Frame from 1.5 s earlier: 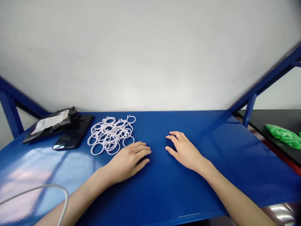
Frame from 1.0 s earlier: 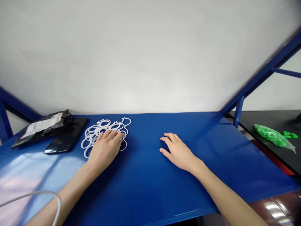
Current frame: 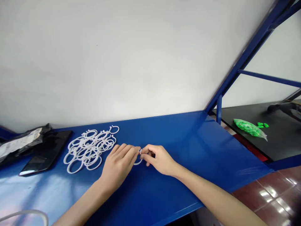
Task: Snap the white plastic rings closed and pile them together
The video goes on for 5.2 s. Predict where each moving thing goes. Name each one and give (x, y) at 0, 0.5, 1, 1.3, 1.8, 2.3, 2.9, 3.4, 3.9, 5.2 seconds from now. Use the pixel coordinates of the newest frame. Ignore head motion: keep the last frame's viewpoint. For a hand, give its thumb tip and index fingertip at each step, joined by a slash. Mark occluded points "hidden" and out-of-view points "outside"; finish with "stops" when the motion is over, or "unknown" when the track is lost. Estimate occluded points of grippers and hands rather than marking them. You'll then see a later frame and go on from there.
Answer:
white plastic ring: (138, 158) (142, 152) (139, 154) (139, 154) (141, 154) (159, 143) (175, 133) stops
white plastic ring: (114, 130) (114, 130) (114, 130) (114, 130) (114, 130) (114, 130) (138, 147) (143, 158) (139, 156) (137, 158)
left hand: (137, 151)/(139, 152) (138, 153)/(139, 154) (137, 155)/(139, 155) (137, 156)/(140, 156) (138, 156)/(140, 154) (120, 141)/(120, 131) (136, 155)/(144, 153) (143, 164)/(147, 164) (139, 155)/(139, 156) (136, 158)/(141, 158)
right hand: (140, 156)/(140, 158) (141, 153)/(140, 153) (142, 155)/(138, 156) (141, 155)/(140, 159) (141, 157)/(141, 159) (169, 133)/(172, 130) (149, 149)/(148, 146) (147, 153)/(148, 156) (141, 155)/(142, 155) (141, 160)/(141, 161)

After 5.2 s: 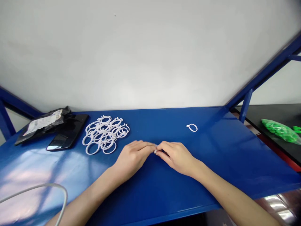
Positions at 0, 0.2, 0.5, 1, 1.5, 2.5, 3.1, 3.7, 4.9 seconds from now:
white plastic ring: (156, 151) (167, 135) (187, 127) (189, 125) stops
white plastic ring: hidden hidden hidden (154, 152) (155, 153) (183, 125) stops
white plastic ring: hidden hidden hidden hidden hidden hidden (126, 126) (117, 123) (162, 150)
white plastic ring: hidden hidden hidden hidden hidden hidden (131, 134) (124, 140) (128, 142)
left hand: (152, 150)/(156, 150) (134, 135)/(134, 133) (119, 133)/(116, 137) (151, 149)/(152, 155) (154, 150)/(155, 154) (125, 131)/(124, 135) (122, 124)/(122, 124) (115, 120)/(117, 118) (158, 153)/(157, 153)
right hand: (156, 152)/(156, 153) (166, 139)/(166, 140) (185, 126)/(186, 126) (156, 151)/(153, 152) (157, 150)/(156, 152) (181, 126)/(182, 125) (159, 148)/(157, 141) (158, 151)/(156, 145) (161, 141)/(158, 144)

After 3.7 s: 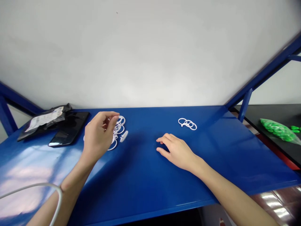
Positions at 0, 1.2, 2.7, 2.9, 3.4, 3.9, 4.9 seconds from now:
white plastic ring: (118, 120) (162, 146) (155, 147) (170, 131) (182, 127) stops
white plastic ring: (124, 136) (129, 138) (129, 138) (130, 138) (142, 144) (150, 146) (154, 145)
left hand: (116, 116)/(118, 115) (157, 149)/(157, 149) (151, 147)/(154, 147) (133, 133)/(136, 134) (144, 146)/(144, 149) (155, 149)/(153, 151) (154, 147)/(154, 146)
right hand: (158, 148)/(156, 142) (161, 138)/(158, 141) (154, 147)/(155, 148) (167, 131)/(165, 131) (154, 150)/(151, 141) (152, 149)/(156, 147) (156, 145)/(154, 145)

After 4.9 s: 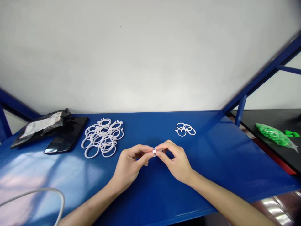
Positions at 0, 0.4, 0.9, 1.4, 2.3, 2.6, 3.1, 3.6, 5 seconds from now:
white plastic ring: (154, 152) (155, 154) (164, 138) (172, 125) stops
white plastic ring: hidden hidden hidden (121, 126) (156, 154) (155, 157) (153, 155) (178, 131) (174, 130)
white plastic ring: hidden hidden hidden hidden (118, 128) (118, 128) (118, 128) (121, 130) (154, 154)
left hand: (154, 153)/(154, 153) (154, 157)/(157, 158) (125, 129)/(126, 125) (125, 129)/(125, 131) (153, 153)/(154, 154) (154, 156)/(154, 158) (151, 153)/(151, 152) (122, 131)/(122, 131) (152, 150)/(153, 151)
right hand: (156, 151)/(154, 151) (156, 155)/(158, 159) (163, 140)/(161, 139) (165, 140)/(164, 135) (157, 152)/(156, 155) (156, 156)/(156, 160) (155, 155)/(155, 158) (174, 131)/(174, 130) (156, 149)/(154, 150)

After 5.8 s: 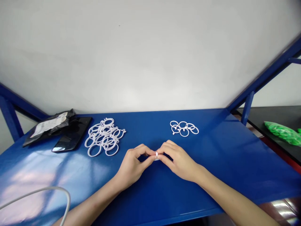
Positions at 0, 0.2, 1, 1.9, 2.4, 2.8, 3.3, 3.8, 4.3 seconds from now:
white plastic ring: (157, 156) (162, 141) (176, 130) (176, 130) (176, 130) hidden hidden hidden hidden
white plastic ring: hidden hidden (142, 141) (156, 159) (157, 148) (178, 130) stops
white plastic ring: hidden hidden (119, 133) (119, 133) (119, 133) (123, 131) (158, 153) (157, 157) (157, 161)
left hand: (157, 155)/(157, 157) (146, 143)/(147, 142) (137, 137)/(139, 140) (152, 156)/(154, 161) (147, 145)/(148, 142) (127, 132)/(126, 135) (154, 150)/(154, 156) (155, 151)/(154, 157) (157, 160)/(154, 166)
right hand: (156, 155)/(156, 159) (162, 145)/(162, 147) (161, 145)/(158, 142) (157, 156)/(157, 161) (159, 148)/(160, 149) (176, 130)/(176, 128) (157, 151)/(154, 146) (157, 151)/(158, 156) (159, 159)/(159, 165)

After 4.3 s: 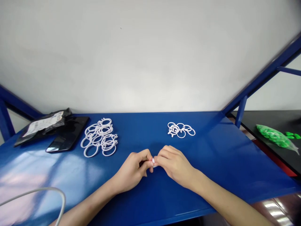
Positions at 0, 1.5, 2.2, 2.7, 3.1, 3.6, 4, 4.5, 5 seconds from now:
white plastic ring: (154, 161) (164, 125) stops
white plastic ring: hidden (150, 160) (151, 157) (154, 159) (152, 156) (179, 131) stops
white plastic ring: hidden hidden hidden hidden hidden (116, 136) (139, 149) (150, 158) (152, 158)
left hand: (153, 161)/(151, 167) (148, 153)/(148, 157) (152, 153)/(151, 156) (154, 159)/(153, 161) (152, 157)/(154, 158) (118, 138)/(119, 136) (139, 145)/(139, 143) (151, 154)/(148, 155) (152, 158)/(152, 160)
right hand: (156, 160)/(156, 166) (153, 155)/(154, 156) (153, 153)/(153, 158) (154, 158)/(153, 163) (153, 157)/(153, 159) (175, 133)/(176, 131) (155, 154)/(152, 145) (153, 156)/(152, 158) (153, 158)/(151, 161)

